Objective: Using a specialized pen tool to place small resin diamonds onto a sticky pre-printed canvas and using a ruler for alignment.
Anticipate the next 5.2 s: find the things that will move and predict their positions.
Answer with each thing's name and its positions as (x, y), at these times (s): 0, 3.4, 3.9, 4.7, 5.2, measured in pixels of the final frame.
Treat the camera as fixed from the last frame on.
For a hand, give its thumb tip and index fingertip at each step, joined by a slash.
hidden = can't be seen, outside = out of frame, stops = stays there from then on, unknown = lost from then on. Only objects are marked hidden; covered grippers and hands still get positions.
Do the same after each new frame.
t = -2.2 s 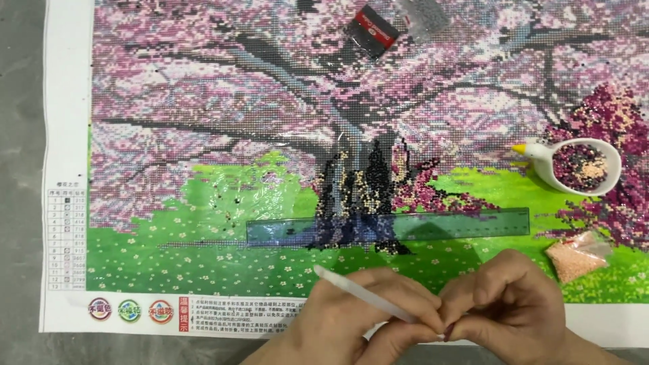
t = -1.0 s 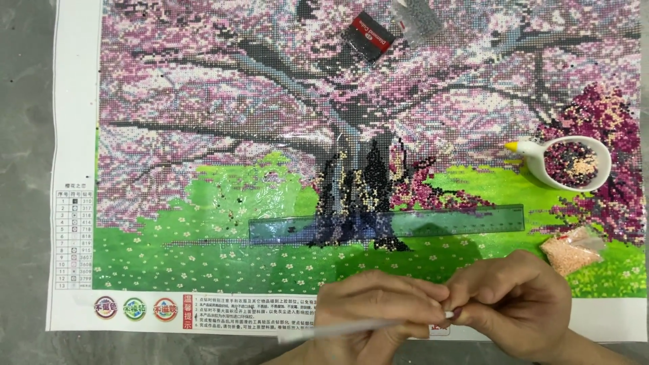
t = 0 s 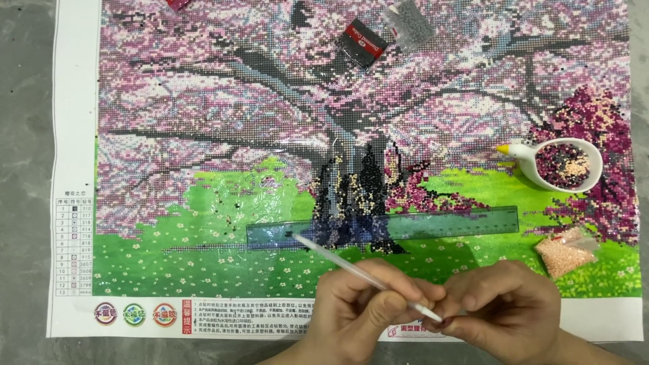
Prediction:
translucent white diamond pen: (367, 278) (161, 178) (168, 179) (170, 182) (177, 185)
left hand: (403, 298)/(420, 295) (192, 175)/(197, 170) (196, 176)/(203, 173) (200, 178)/(206, 173) (205, 181)/(211, 173)

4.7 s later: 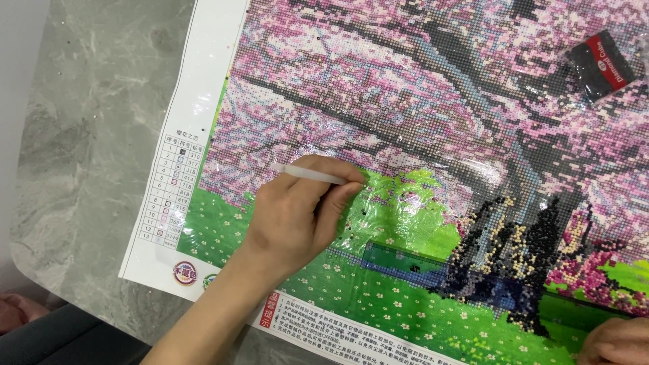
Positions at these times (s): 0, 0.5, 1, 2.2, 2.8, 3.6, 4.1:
translucent white diamond pen: (316, 175) (320, 181) (318, 178) (356, 226) (319, 208) (530, 334) (609, 292)
transparent blue ruler: (527, 298) (527, 298) (527, 298) (527, 298) (527, 298) (604, 363) outside
left hand: (354, 184)/(359, 178) (358, 188)/(362, 179) (356, 186)/(361, 177) (376, 235)/(382, 233) (371, 240)/(378, 239) outside outside
right hand: (605, 353)/(585, 336) (603, 359)/(584, 351) outside/(599, 327) (611, 338)/(628, 336) (622, 331)/(600, 310) outside outside

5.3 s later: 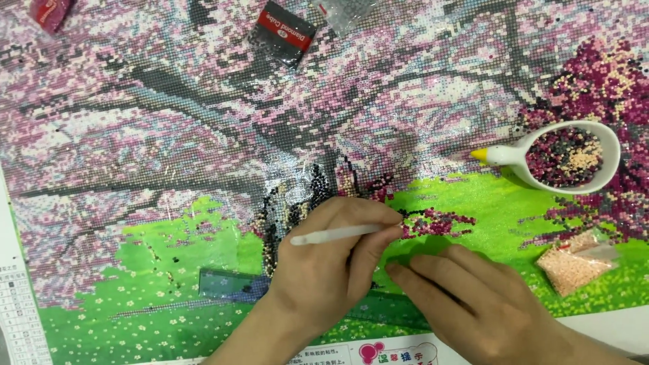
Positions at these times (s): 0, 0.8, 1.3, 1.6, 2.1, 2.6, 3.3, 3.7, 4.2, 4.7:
translucent white diamond pen: (343, 232) (331, 227) (436, 219) (444, 217) (455, 219) (456, 228) (452, 339) stops
transparent blue ruler: (363, 304) (363, 304) (363, 304) (363, 304) (363, 304) (363, 304) (363, 304) (366, 341) (373, 239) (368, 217)
left hand: (392, 225)/(393, 220) (393, 227)/(391, 219) (470, 236)/(470, 220) (473, 230)/(465, 220) (478, 227)/(469, 220) (477, 235)/(471, 225) (383, 300)/(384, 279) (343, 304)/(354, 291) (389, 256)/(368, 253) (386, 243)/(356, 236)

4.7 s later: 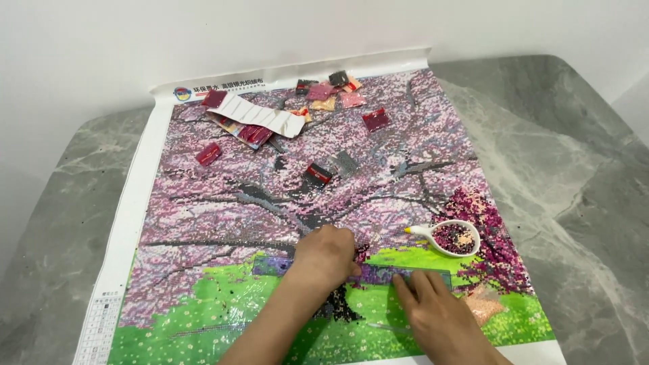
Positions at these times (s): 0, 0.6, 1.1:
left hand: (360, 275)/(344, 269) (325, 258)/(334, 256) (353, 263)/(360, 254)

